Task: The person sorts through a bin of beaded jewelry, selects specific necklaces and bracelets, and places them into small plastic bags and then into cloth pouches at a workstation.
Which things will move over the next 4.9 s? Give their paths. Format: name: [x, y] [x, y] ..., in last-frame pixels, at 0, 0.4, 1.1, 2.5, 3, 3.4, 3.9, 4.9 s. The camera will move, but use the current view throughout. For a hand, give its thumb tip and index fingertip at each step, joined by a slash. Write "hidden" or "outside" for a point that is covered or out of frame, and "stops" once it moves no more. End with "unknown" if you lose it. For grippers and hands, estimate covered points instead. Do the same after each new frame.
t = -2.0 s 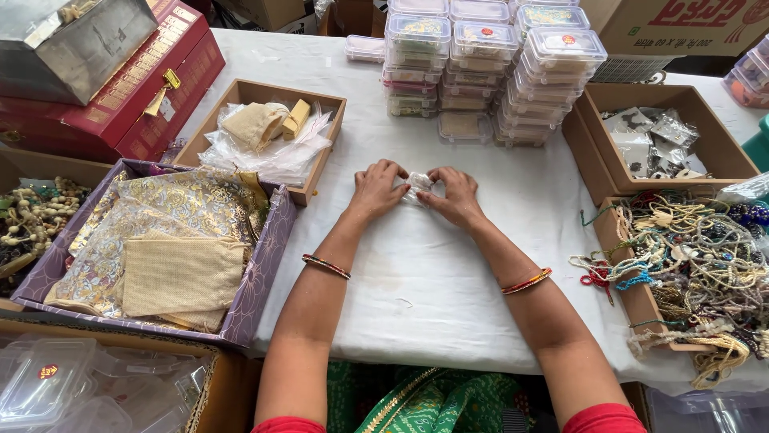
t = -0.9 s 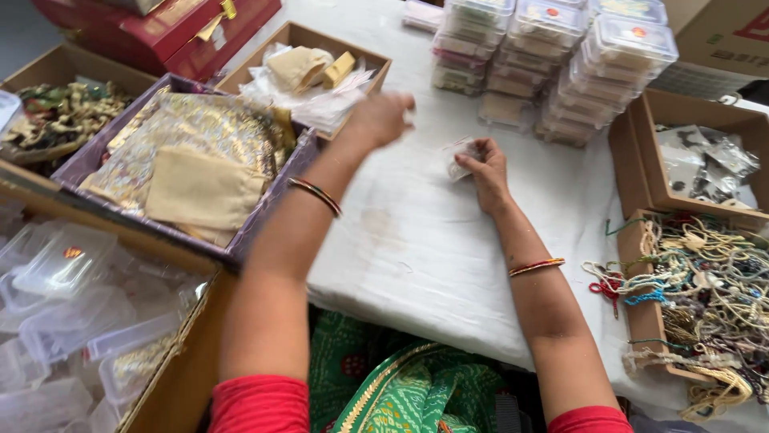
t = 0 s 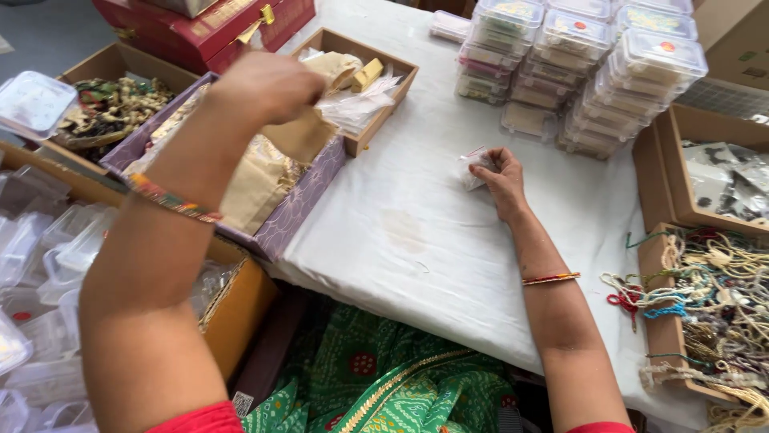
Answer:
small clear plastic bag with jewelry: [476, 167] [484, 166] [496, 156] [475, 172] [460, 170] hidden hidden hidden
beige drawstring cloth pouch: [303, 132] [448, 171] [448, 152] [436, 144] [438, 145] [447, 147] [450, 145] [458, 149]
left hand: [296, 100]/[307, 100] [468, 139]/[474, 139] [457, 172]/[457, 163] [450, 178]/[471, 160] [449, 179]/[471, 161] [449, 178]/[474, 163] [445, 173]/[471, 161] [448, 173]/[469, 167]
right hand: [470, 166]/[482, 156] [477, 165]/[489, 157] [492, 157]/[517, 134] [462, 177]/[490, 158] [460, 177]/[464, 172] [453, 175]/[457, 174] [448, 185]/[453, 167] [439, 187]/[453, 175]

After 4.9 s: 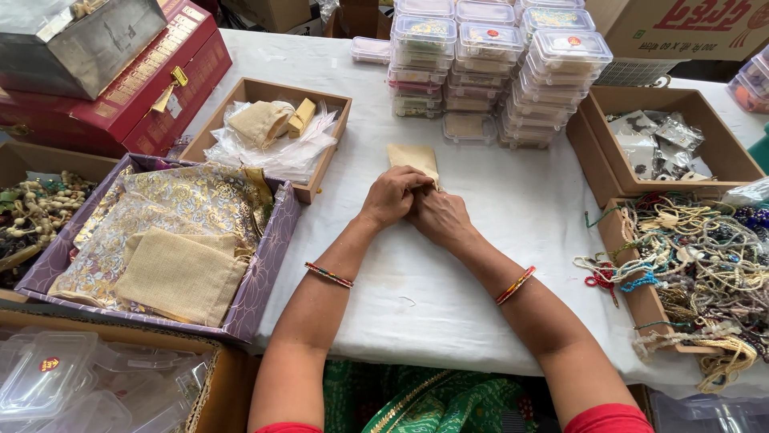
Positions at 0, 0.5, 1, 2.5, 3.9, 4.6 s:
beige drawstring cloth pouch: [413, 166] [423, 171] [432, 161] [434, 166] [414, 172] [414, 175]
left hand: [409, 190]/[428, 180] [438, 201]/[423, 155] [440, 206]/[417, 137] [426, 180]/[427, 167] [379, 183]/[375, 184] [402, 189]/[399, 187]
right hand: [404, 206]/[413, 190] [430, 178]/[430, 175] [442, 166]/[444, 160] [441, 166]/[460, 131] [451, 191]/[449, 189] [424, 195]/[425, 193]

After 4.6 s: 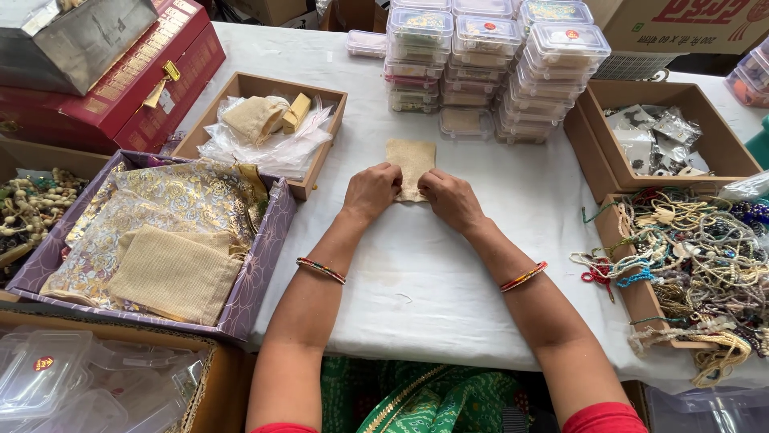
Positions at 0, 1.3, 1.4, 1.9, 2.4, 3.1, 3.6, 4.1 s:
beige drawstring cloth pouch: [411, 168] [414, 170] [414, 171] [417, 188] [418, 184] [417, 185] [413, 181] [420, 189]
left hand: [399, 183]/[396, 181] [399, 179]/[399, 179] [408, 187]/[398, 182] [397, 183]/[400, 179] [405, 171]/[406, 167] [405, 185]/[410, 156] [403, 169]/[403, 165] [415, 181]/[409, 172]
right hand: [421, 189]/[422, 187] [426, 200]/[421, 187] [427, 195]/[422, 185] [431, 189]/[421, 183] [431, 177]/[423, 170] [417, 191]/[423, 160] [423, 184]/[422, 159] [415, 196]/[412, 179]

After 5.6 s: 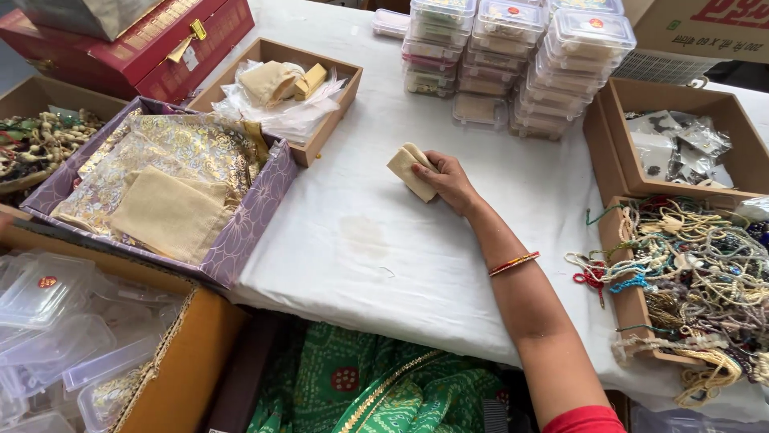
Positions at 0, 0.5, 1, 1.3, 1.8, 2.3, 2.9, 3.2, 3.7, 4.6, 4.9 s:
beige drawstring cloth pouch: [413, 171] [415, 172] [416, 171] [418, 163] [454, 147] [455, 146] [471, 135] [449, 135] [418, 163] [417, 156] [415, 156]
clear plastic box with red sticker: [43, 291] [94, 246] [163, 186] [217, 138] [415, 155] [415, 136] [421, 148] [427, 167] [429, 161] [418, 148] [416, 149]
right hand: [413, 164]/[409, 161] [415, 166]/[412, 161] [413, 164]/[410, 159] [415, 158]/[414, 154] [453, 139]/[457, 135] [454, 138]/[456, 137] [469, 127]/[468, 125] [448, 135]/[455, 127] [420, 168]/[421, 162] [422, 167]/[416, 159] [426, 165]/[431, 128]

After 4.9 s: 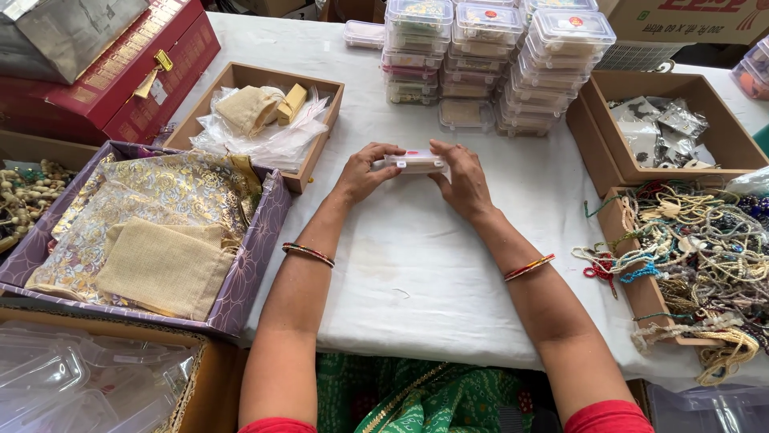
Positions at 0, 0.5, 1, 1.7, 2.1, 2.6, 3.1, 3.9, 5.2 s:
beige drawstring cloth pouch: [416, 170] [415, 179] [416, 175] [463, 122] [462, 109] [466, 108] [475, 105] stops
clear plastic box with red sticker: [416, 162] [416, 170] [416, 166] [463, 117] [462, 108] [466, 106] [475, 105] stops
left hand: [401, 173]/[404, 153] [407, 162]/[404, 145] [412, 172]/[407, 151] [410, 192]/[412, 153] [410, 192]/[410, 174] [411, 193]/[411, 176] [417, 196]/[417, 177] stops
right hand: [428, 178]/[432, 141] [429, 165]/[432, 154] [426, 174]/[424, 147] [469, 132]/[469, 119] [469, 126]/[464, 113] [453, 134]/[459, 107] [460, 204]/[457, 190] outside outside

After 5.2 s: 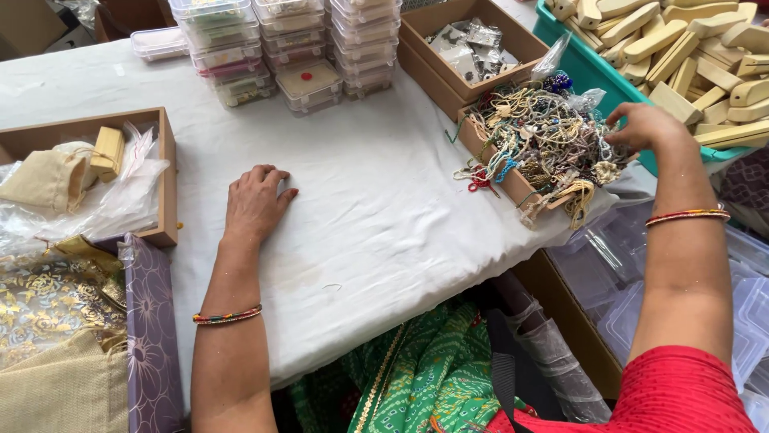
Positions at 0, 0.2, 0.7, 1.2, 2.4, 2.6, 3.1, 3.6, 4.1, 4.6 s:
dark multicolored beaded necklace: hidden hidden hidden hidden hidden [375, 101] [321, 139] [293, 150] [285, 145] [286, 161]
left hand: [295, 192]/[285, 176] [296, 192]/[286, 177] [293, 191]/[284, 176] [292, 191]/[284, 177] [288, 188]/[279, 175] [274, 181]/[265, 172] [318, 192]/[313, 156] [210, 183]/[209, 172] [336, 190]/[315, 144] [260, 169]/[246, 173]
right hand: [608, 140]/[621, 120] [617, 121]/[623, 106] [588, 52]/[592, 28] [600, 119]/[603, 108] unknown

